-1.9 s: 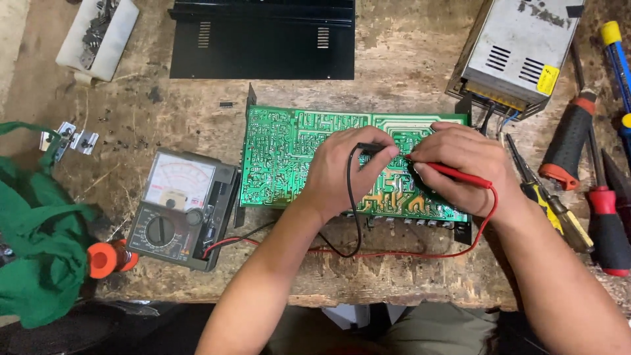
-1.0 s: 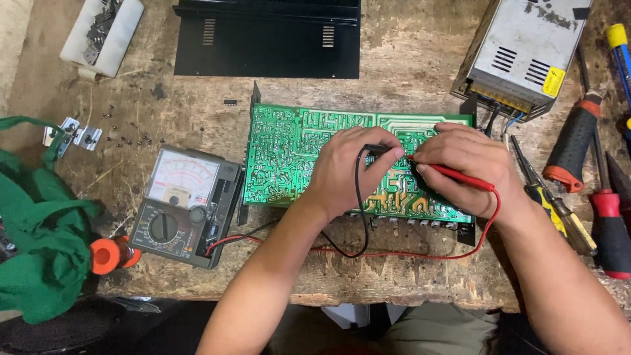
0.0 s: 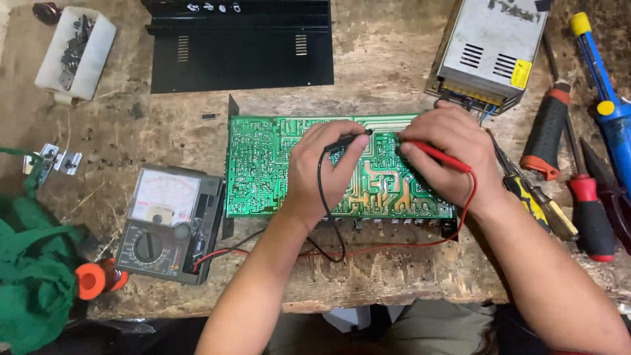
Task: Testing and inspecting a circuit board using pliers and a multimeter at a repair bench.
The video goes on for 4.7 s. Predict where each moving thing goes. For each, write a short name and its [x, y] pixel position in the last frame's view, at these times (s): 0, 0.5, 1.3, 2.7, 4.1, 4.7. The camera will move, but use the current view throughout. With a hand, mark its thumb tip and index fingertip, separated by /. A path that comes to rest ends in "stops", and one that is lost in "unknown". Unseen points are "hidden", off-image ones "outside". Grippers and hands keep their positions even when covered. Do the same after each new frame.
red multimeter probe: [437, 154] [451, 157] [472, 152] [469, 148] [474, 146] [473, 144]
black multimeter probe: [347, 140] [349, 142] [381, 170] stops
left hand: [364, 135]/[364, 131] [367, 138]/[365, 134] [403, 175]/[404, 164] [395, 179]/[403, 167] stops
right hand: [401, 143]/[403, 141] [409, 146]/[414, 154] [426, 152]/[433, 159] stops

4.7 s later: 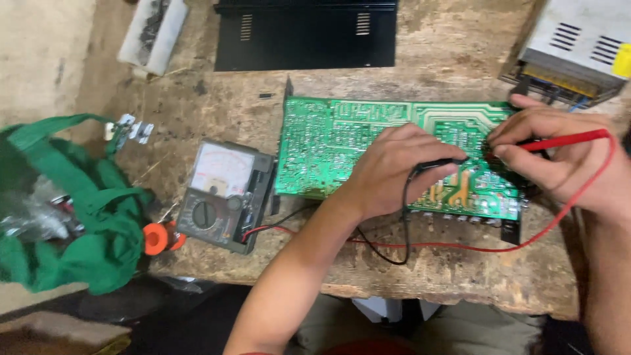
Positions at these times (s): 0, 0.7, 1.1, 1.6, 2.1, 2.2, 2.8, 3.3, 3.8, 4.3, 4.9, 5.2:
red multimeter probe: [554, 142] [552, 143] [553, 141] [571, 135] [564, 140] [563, 140] [563, 138] stops
black multimeter probe: [441, 163] [444, 163] [443, 163] [447, 164] [449, 162] [448, 162] [448, 162] [459, 158] stops
left hand: [454, 171]/[464, 159] [460, 174]/[469, 159] [456, 172]/[467, 160] [465, 174]/[471, 161] [469, 169]/[472, 159] [470, 169]/[473, 159] [468, 168]/[474, 156] [473, 162]/[485, 146] [472, 163]/[482, 150] [471, 164]/[484, 150] [471, 162]/[487, 149] [465, 168]/[484, 148]
right hand: [496, 149]/[499, 152] [496, 147]/[503, 156] [493, 146]/[495, 147] [515, 129]/[511, 139] [510, 132]/[513, 143] [510, 133]/[515, 145] [511, 133]/[513, 145] [518, 133]/[522, 142] [515, 132]/[517, 140] [516, 133]/[518, 141] [514, 132]/[516, 141] [511, 131]/[515, 140]

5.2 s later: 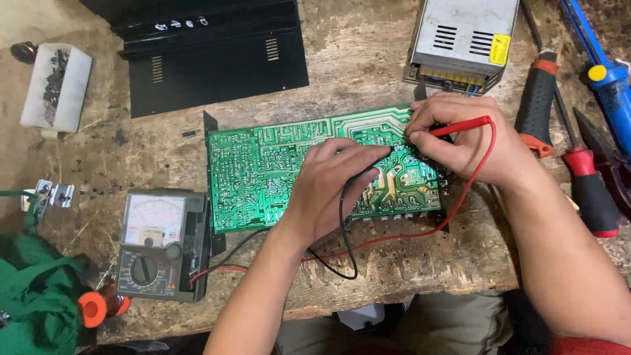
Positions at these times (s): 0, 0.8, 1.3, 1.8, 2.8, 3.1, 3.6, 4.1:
black multimeter probe: [368, 167] [368, 166] [367, 167] [366, 168] [367, 169] [366, 169] [368, 170] [373, 179]
left hand: [377, 173]/[389, 151] [376, 174]/[388, 150] [377, 173]/[388, 150] [376, 174]/[387, 151] [378, 170]/[390, 157] [377, 170]/[388, 157] [379, 171]/[389, 158] [384, 182]/[397, 165]

